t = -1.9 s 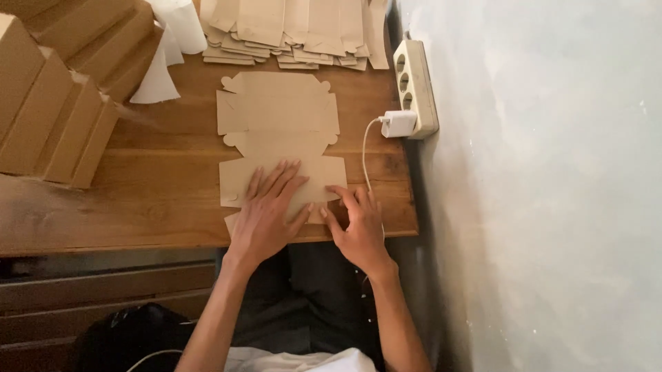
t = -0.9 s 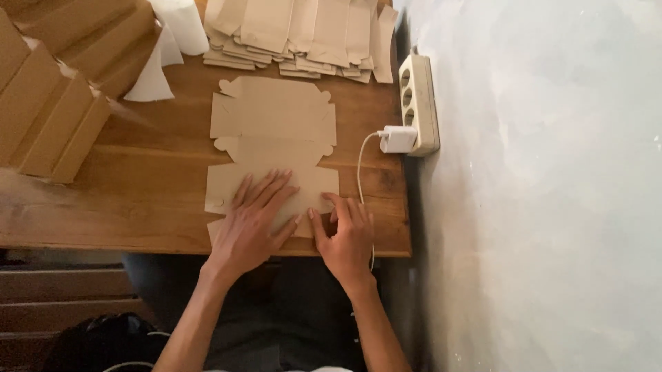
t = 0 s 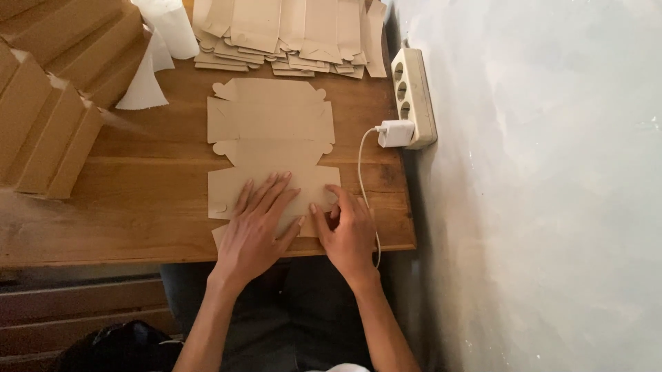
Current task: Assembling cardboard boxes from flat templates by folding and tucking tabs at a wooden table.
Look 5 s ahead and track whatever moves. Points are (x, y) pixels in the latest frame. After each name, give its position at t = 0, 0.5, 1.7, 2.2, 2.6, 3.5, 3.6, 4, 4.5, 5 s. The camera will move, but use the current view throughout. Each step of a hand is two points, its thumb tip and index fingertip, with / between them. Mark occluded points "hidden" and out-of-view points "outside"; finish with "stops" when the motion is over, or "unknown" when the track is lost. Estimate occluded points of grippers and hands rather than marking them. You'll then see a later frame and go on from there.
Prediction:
left hand: (302, 219)/(299, 192) (302, 220)/(298, 193) (301, 220)/(298, 193) (303, 219)/(298, 194) (302, 220)/(298, 193) (302, 220)/(299, 193) (303, 220)/(298, 193) (303, 220)/(299, 193) (301, 220)/(298, 194) (281, 217)/(284, 196)
right hand: (313, 206)/(325, 191) (315, 230)/(320, 200) (315, 233)/(323, 198) (315, 205)/(329, 186) (316, 229)/(320, 200) (316, 204)/(333, 181) (315, 212)/(332, 184) (317, 233)/(331, 189) (316, 201)/(341, 173) (311, 227)/(324, 192)

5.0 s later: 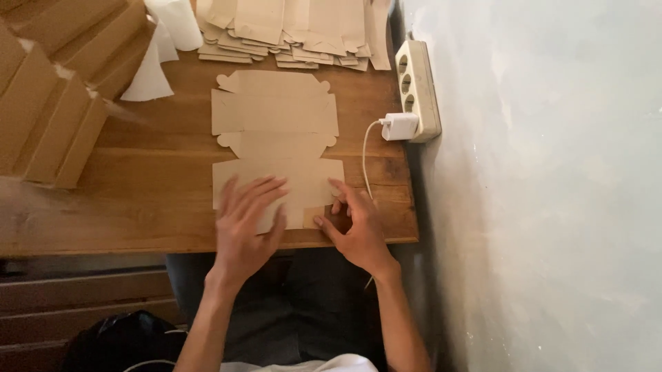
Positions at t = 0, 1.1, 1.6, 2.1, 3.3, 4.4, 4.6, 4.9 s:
left hand: (285, 209)/(288, 188) (243, 234)/(241, 217) (241, 210)/(226, 183) (247, 226)/(232, 197) (246, 209)/(232, 181) (244, 212)/(232, 186) (247, 227)/(238, 192) (246, 228)/(238, 192)
right hand: (314, 220)/(327, 184) (247, 212)/(282, 185) (255, 213)/(280, 185) stops

